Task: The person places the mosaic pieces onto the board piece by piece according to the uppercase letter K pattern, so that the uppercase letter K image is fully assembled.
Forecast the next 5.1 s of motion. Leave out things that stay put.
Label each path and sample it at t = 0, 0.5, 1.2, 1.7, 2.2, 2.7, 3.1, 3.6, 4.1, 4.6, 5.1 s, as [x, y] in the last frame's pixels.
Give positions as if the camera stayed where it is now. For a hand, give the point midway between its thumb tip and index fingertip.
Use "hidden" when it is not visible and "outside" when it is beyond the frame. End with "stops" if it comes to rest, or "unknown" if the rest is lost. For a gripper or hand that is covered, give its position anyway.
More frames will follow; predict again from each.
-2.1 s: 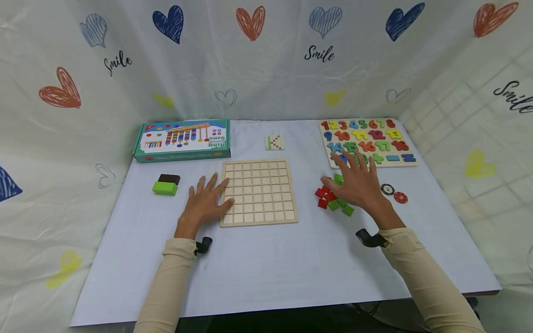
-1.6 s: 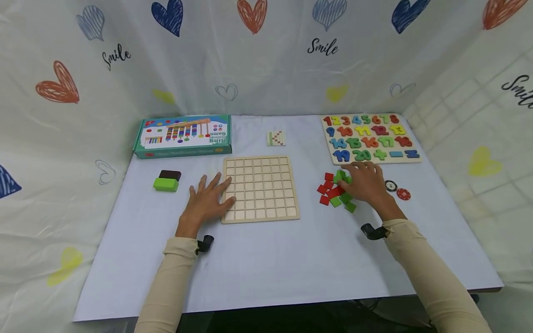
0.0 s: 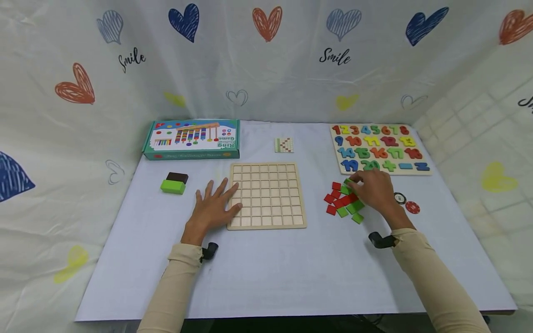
green square mosaic tile: [348, 183] [313, 170] [259, 167] [254, 167] [246, 168] stops
right hand: [357, 182] [322, 170] [266, 166] [261, 165] [253, 167] [255, 167] [278, 166] [329, 175] [356, 186] [351, 193] [351, 193]

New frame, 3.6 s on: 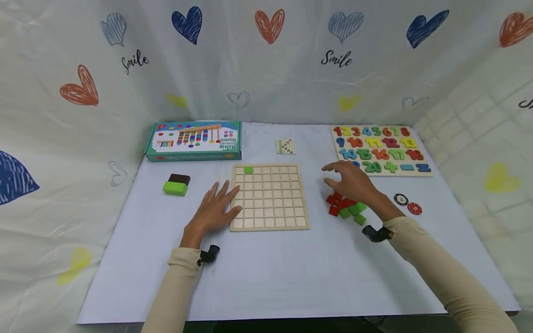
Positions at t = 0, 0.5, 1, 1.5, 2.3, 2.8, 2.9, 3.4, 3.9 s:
green square mosaic tile: [347, 191] [347, 191] [347, 192] [347, 192] [347, 192] [342, 185] [335, 183] [287, 176] [250, 177]
right hand: [331, 176] [358, 187] [353, 194] [353, 194] [354, 193] [349, 186] [342, 182] [295, 176] [258, 175]

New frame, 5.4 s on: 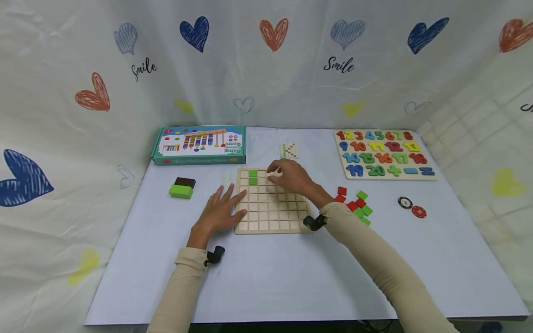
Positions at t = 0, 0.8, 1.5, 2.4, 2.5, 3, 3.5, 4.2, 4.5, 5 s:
green square mosaic tile: [361, 195] [361, 195] [362, 195] [360, 192] [359, 189] [323, 176] [277, 184] [252, 188] stops
right hand: [275, 176] [365, 194] [369, 200] [370, 193] [368, 189] [332, 177] [284, 183] [260, 187] stops

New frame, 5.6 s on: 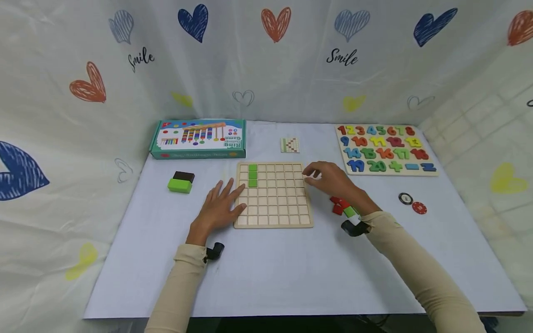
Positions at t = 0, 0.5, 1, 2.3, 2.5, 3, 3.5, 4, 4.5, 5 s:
green square mosaic tile: [368, 207] [368, 207] [366, 206] [366, 202] [362, 187] [312, 174] [263, 184] [252, 192] stops
right hand: [312, 178] [372, 202] [376, 209] [377, 202] [372, 188] [321, 174] [273, 183] [259, 190] [259, 193] [271, 189]

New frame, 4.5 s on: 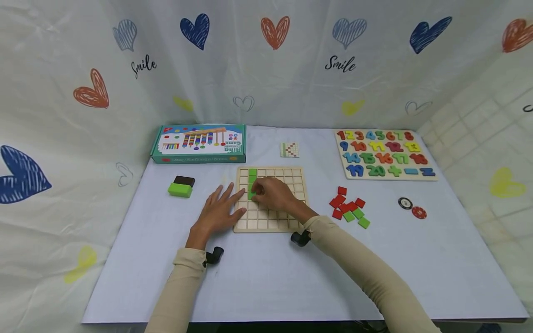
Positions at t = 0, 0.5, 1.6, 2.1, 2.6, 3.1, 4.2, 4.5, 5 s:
green square mosaic tile: [358, 214] [358, 214] [358, 214] [358, 214] [357, 213] [358, 209] [256, 205] stops
right hand: [259, 196] [270, 192] [371, 215] [365, 215] [365, 214] [365, 209] [263, 201] [258, 201] [258, 204]

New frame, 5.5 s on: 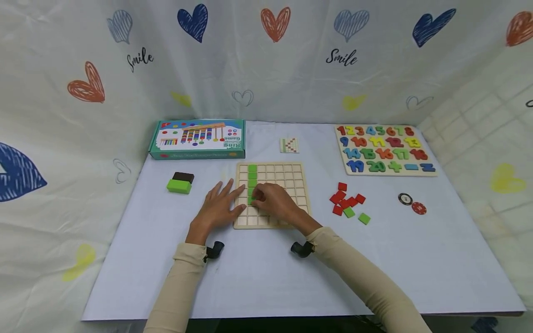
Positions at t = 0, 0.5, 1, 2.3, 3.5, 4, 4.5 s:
green square mosaic tile: [364, 218] [364, 218] [364, 218] [370, 216] [366, 210] [328, 199] [275, 204]
right hand: [259, 202] [279, 200] [334, 195] [378, 213] [378, 210] [338, 199] [285, 204]

